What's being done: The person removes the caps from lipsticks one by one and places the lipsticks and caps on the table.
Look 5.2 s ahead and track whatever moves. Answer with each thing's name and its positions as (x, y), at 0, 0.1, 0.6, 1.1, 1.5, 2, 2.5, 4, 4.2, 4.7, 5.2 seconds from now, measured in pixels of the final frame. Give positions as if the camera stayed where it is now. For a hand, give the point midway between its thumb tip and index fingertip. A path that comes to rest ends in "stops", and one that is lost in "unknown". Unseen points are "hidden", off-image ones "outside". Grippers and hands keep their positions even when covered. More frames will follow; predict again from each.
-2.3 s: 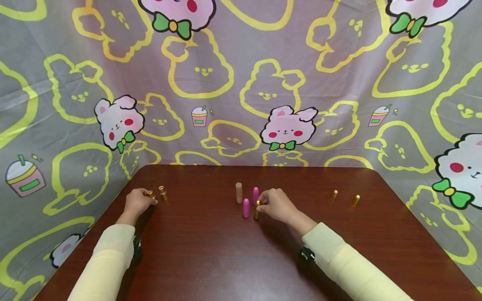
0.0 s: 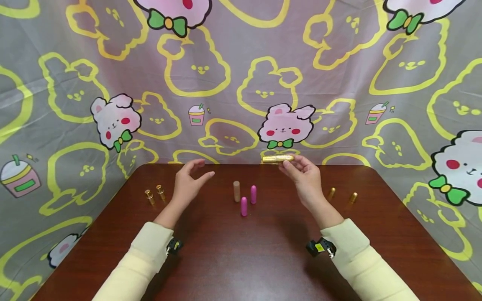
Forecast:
gold lipstick: (272, 159) (272, 158) (269, 156) (266, 158) (262, 160) (259, 162) (259, 164) (219, 160) (218, 161) (215, 164) (211, 167)
gold lipstick cap: (287, 157) (287, 157) (284, 156) (281, 157) (278, 160) (275, 162) (275, 164) (304, 157) (306, 160) (311, 172) (315, 181)
left hand: (208, 167) (212, 166) (231, 166) (249, 165) (256, 163) (259, 163) (257, 165) (216, 164) (215, 165) (211, 168) (210, 168)
right hand: (285, 160) (284, 160) (281, 157) (279, 159) (275, 160) (272, 163) (271, 165) (303, 157) (305, 161) (311, 175) (319, 186)

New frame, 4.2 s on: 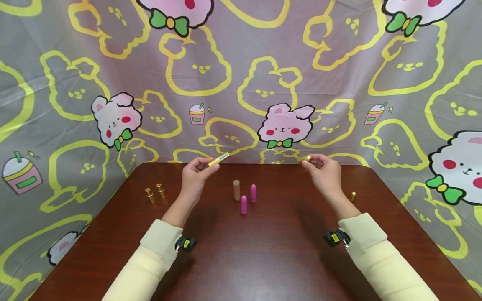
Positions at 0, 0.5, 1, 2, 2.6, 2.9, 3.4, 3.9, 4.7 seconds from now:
gold lipstick: (218, 160) (216, 163) (212, 166) (206, 171) (194, 170) (191, 173) (185, 177) (184, 182) (184, 184)
gold lipstick cap: (306, 159) (310, 172) (314, 180) (315, 188) hidden hidden hidden hidden hidden
left hand: (216, 163) (212, 166) (210, 167) (206, 172) (195, 174) (191, 176) (186, 179) (183, 185) (182, 187)
right hand: (305, 161) (311, 175) (319, 185) (318, 193) stops

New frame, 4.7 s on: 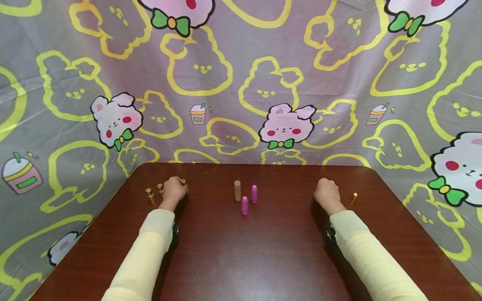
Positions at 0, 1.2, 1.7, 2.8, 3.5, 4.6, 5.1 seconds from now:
pink lipstick: (255, 199) (255, 199) (254, 199) (261, 194) (263, 186) (259, 159) (259, 154)
pink lipstick cap: (255, 191) (255, 191) (254, 190) (264, 185) (271, 176) (275, 156) (275, 153)
left hand: (183, 187) (184, 188) (184, 189) (184, 189) (183, 179) (218, 155) (235, 157)
right hand: (319, 195) (266, 188) (255, 192) (262, 189) (268, 180) (271, 159) (272, 154)

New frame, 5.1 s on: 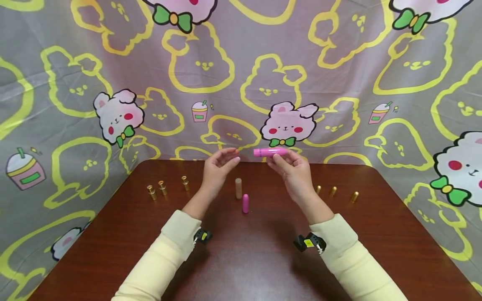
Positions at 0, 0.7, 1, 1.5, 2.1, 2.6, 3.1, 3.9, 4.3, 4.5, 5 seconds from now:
pink lipstick: (261, 152) (258, 152) (258, 152) (257, 153) (256, 155) (256, 156) (244, 148) (233, 150) (231, 151) (230, 153) (225, 156)
pink lipstick cap: (276, 151) (275, 151) (275, 152) (274, 153) (273, 155) (273, 156) (288, 153) (310, 148) (312, 156) (313, 161) (324, 176)
left hand: (237, 155) (254, 154) (256, 154) (256, 153) (255, 155) (255, 155) (237, 150) (227, 152) (225, 153) (224, 154) (218, 155)
right hand: (274, 152) (273, 152) (272, 153) (271, 154) (268, 154) (269, 156) (283, 152) (305, 148) (307, 157) (308, 164) (322, 181)

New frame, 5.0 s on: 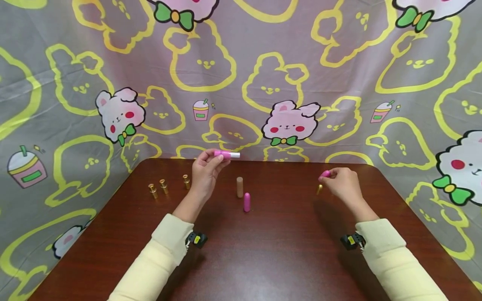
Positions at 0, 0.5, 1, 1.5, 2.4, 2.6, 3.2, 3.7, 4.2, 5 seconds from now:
pink lipstick: (227, 155) (223, 156) (219, 158) (214, 165) (180, 166) (177, 169) (177, 176) (179, 183) (178, 189) (179, 189)
pink lipstick cap: (325, 175) (333, 184) (330, 190) (332, 193) (331, 194) (331, 194) stops
left hand: (220, 154) (220, 153) (216, 159) (212, 168) (181, 166) (178, 170) (177, 180) (178, 187) (178, 192) (178, 194)
right hand: (323, 180) (336, 191) (335, 195) (335, 197) (334, 198) (334, 198) (335, 198) (336, 199) (337, 199) (322, 194)

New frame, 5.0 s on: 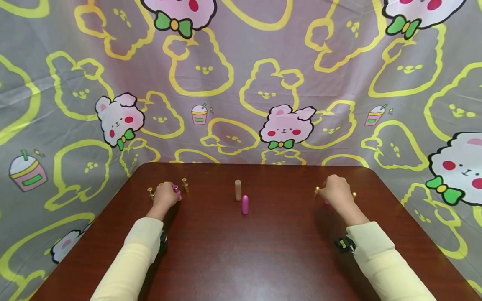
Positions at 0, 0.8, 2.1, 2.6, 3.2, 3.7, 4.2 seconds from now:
pink capped lipstick: (245, 205) (245, 205) (246, 205) (251, 198) (259, 185) (265, 171) (272, 160)
left hand: (177, 197) (178, 197) (177, 196) (177, 195) (174, 189) (179, 175) (206, 163)
right hand: (318, 195) (256, 197) (246, 203) (251, 197) (262, 184) (269, 171) (278, 160)

